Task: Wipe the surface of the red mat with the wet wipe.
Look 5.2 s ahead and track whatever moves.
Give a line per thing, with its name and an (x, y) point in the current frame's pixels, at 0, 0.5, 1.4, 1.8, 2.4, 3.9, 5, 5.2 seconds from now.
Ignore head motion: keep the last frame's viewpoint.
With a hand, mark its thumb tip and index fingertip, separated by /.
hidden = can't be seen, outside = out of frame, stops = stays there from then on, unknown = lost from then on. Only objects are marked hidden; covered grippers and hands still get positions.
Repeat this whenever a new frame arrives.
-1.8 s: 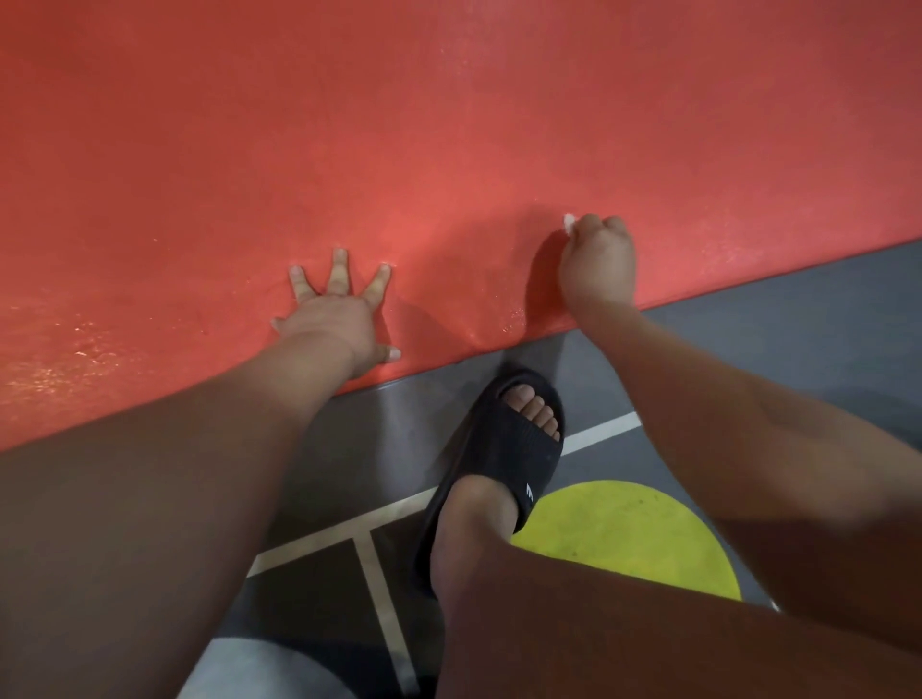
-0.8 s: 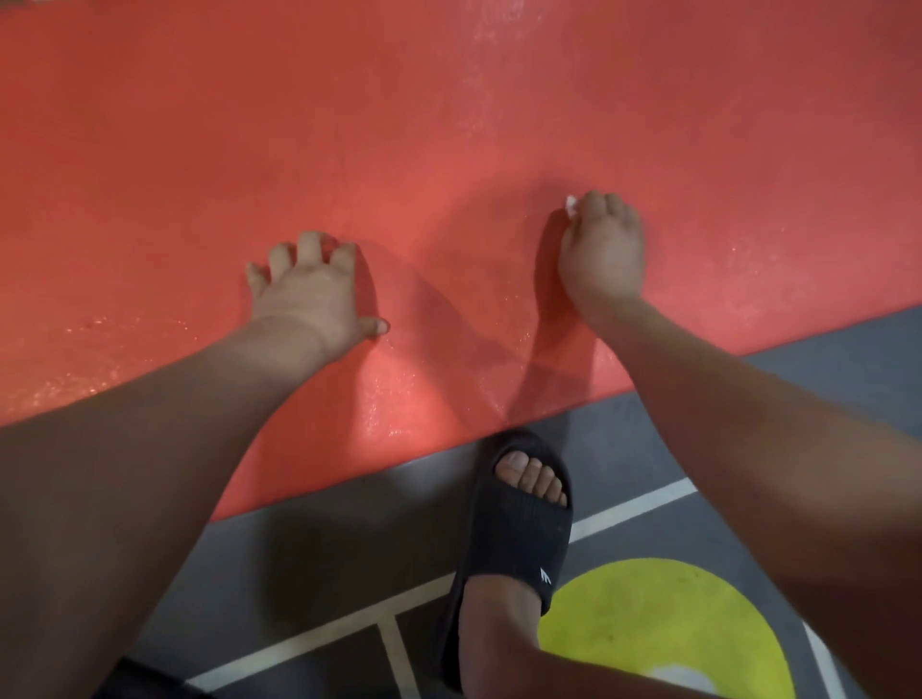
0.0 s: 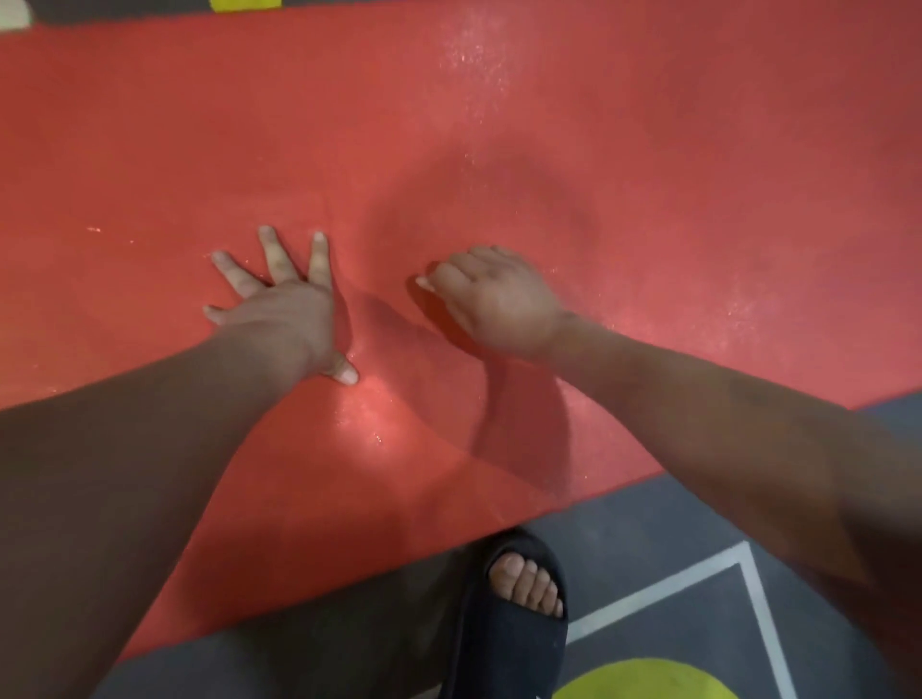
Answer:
crumpled white wet wipe: (424, 282) (489, 149) (497, 72) (397, 82) (458, 5) (276, 104) (411, 166) (408, 173)
left hand: (357, 386)/(321, 231) (357, 385)/(317, 228) (357, 381)/(316, 228) (354, 382)/(313, 225) (361, 376)/(309, 221) (359, 381)/(318, 224) (281, 397)/(212, 244) (280, 395)/(209, 244)
right hand: (434, 281)/(451, 287) (490, 170)/(500, 163) (508, 86)/(512, 77) (405, 77)/(426, 90) outside/(486, 1) (300, 104)/(300, 106) (417, 157)/(424, 141) (417, 173)/(417, 181)

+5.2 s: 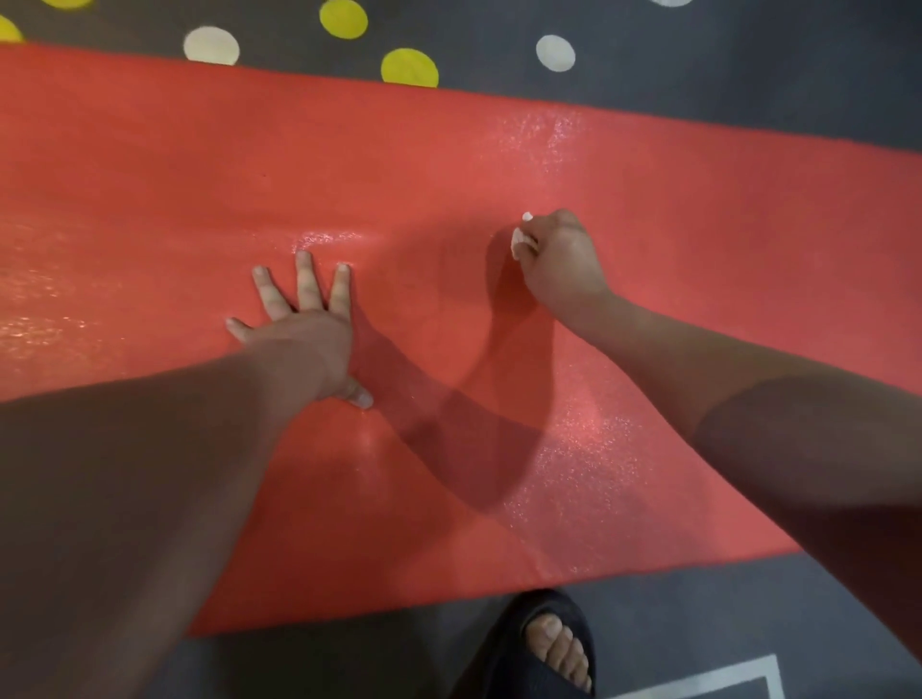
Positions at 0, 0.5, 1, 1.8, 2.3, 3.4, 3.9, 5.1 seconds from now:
crumpled white wet wipe: (520, 239) (435, 245) (431, 226) (560, 132) (561, 121) (458, 111) (387, 170) (413, 359)
left hand: (372, 412)/(344, 266) (374, 412)/(343, 264) (372, 410)/(343, 263) (372, 408)/(342, 262) (373, 406)/(341, 261) (371, 408)/(343, 260) (371, 408)/(343, 260) (381, 465)/(346, 316)
right hand: (530, 242)/(525, 247) (445, 251)/(447, 265) (440, 229)/(446, 247) (573, 142)/(560, 139) (577, 139)/(564, 130) (466, 116)/(462, 122) (412, 170)/(390, 170) (437, 368)/(417, 366)

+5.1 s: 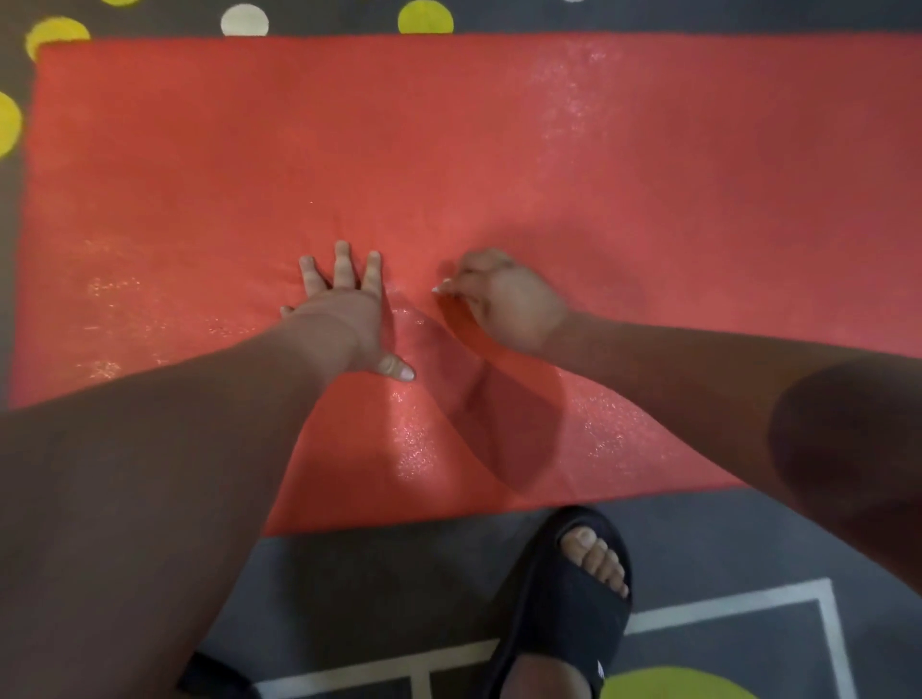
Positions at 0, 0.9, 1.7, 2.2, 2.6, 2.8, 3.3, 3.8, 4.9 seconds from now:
crumpled white wet wipe: (439, 287) (503, 164) (416, 217) (437, 234) (525, 188) (490, 260) (499, 294) (456, 328) (385, 385)
left hand: (415, 385)/(376, 253) (413, 391)/(370, 249) (416, 388)/(368, 247) (414, 390)/(368, 247) (413, 389)/(369, 245) (415, 390)/(369, 245) (413, 393)/(372, 247) (381, 443)/(350, 314) (363, 459)/(337, 325)
right hand: (462, 293)/(444, 295) (514, 164)/(509, 171) (434, 224)/(418, 225) (455, 243)/(441, 238) (539, 205)/(541, 203) (507, 266)/(500, 259) (515, 310)/(507, 293) (479, 352)/(468, 335) (402, 394)/(399, 379)

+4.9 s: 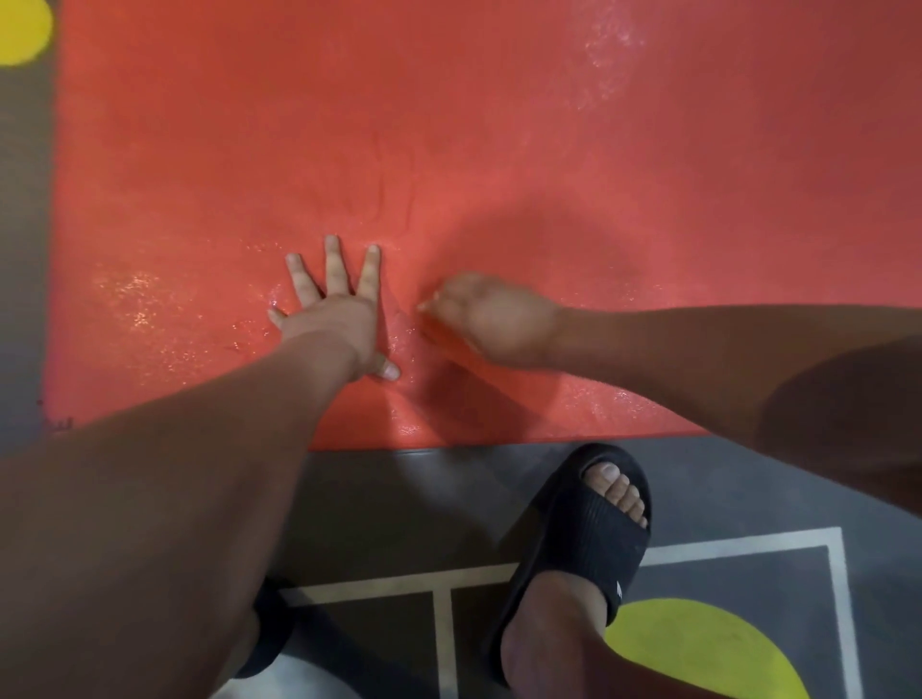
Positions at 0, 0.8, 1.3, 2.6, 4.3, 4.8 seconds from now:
crumpled white wet wipe: (424, 307) (516, 270) (556, 262) (419, 392) (423, 427) (437, 257)
left hand: (396, 383)/(375, 248) (396, 385)/(377, 248) (395, 386)/(378, 249) (366, 401)/(340, 266) stops
right hand: (442, 314)/(436, 304) (525, 272)/(525, 265) (566, 272)/(567, 261) (418, 413)/(437, 402) (430, 467)/(422, 418) (462, 270)/(449, 260)

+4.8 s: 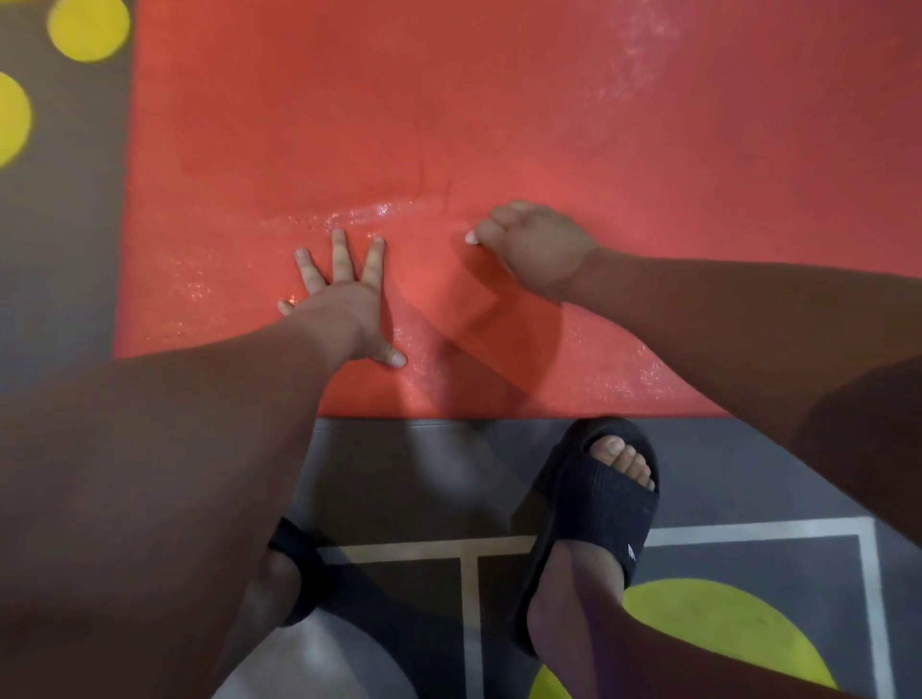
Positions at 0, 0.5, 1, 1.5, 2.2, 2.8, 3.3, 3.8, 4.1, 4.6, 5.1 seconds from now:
crumpled white wet wipe: (473, 238) (511, 218) (538, 107) (503, 93) (451, 136) (456, 172) (455, 186) (495, 156) (597, 31) outside (567, 7)
left hand: (402, 370)/(380, 240) (407, 150)/(380, 155) (410, 152)/(386, 113) stops
right hand: (495, 250)/(483, 241) (528, 228)/(504, 225) (561, 107)/(539, 104) (517, 85)/(506, 88) (461, 135)/(458, 146) (459, 170)/(464, 174) (464, 184)/(458, 198) (500, 152)/(498, 160) (607, 30)/(604, 30) outside/(611, 3) outside

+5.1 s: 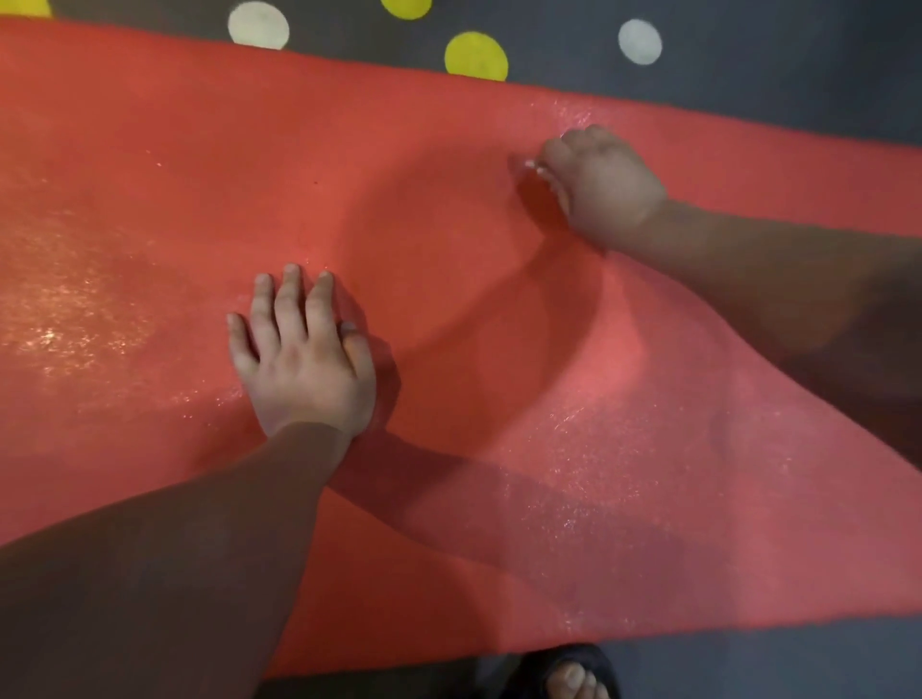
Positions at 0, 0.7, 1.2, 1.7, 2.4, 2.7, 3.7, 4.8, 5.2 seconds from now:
crumpled white wet wipe: (539, 170) (477, 116) (387, 123) (346, 99) (489, 125) (431, 195) (536, 132) (460, 138) (341, 170)
left hand: (341, 329)/(313, 278) (341, 329)/(313, 277) (340, 327)/(314, 276) (344, 329)/(313, 277) (343, 330)/(312, 280) (344, 335)/(314, 281) (288, 314)/(239, 261) stops
right hand: (543, 164)/(549, 161) (485, 165)/(480, 131) (407, 151)/(395, 134) (367, 104)/(361, 92) (495, 145)/(499, 126) (434, 192)/(440, 203) (545, 130)/(555, 139) (463, 141)/(478, 140) (343, 171)/(359, 173)

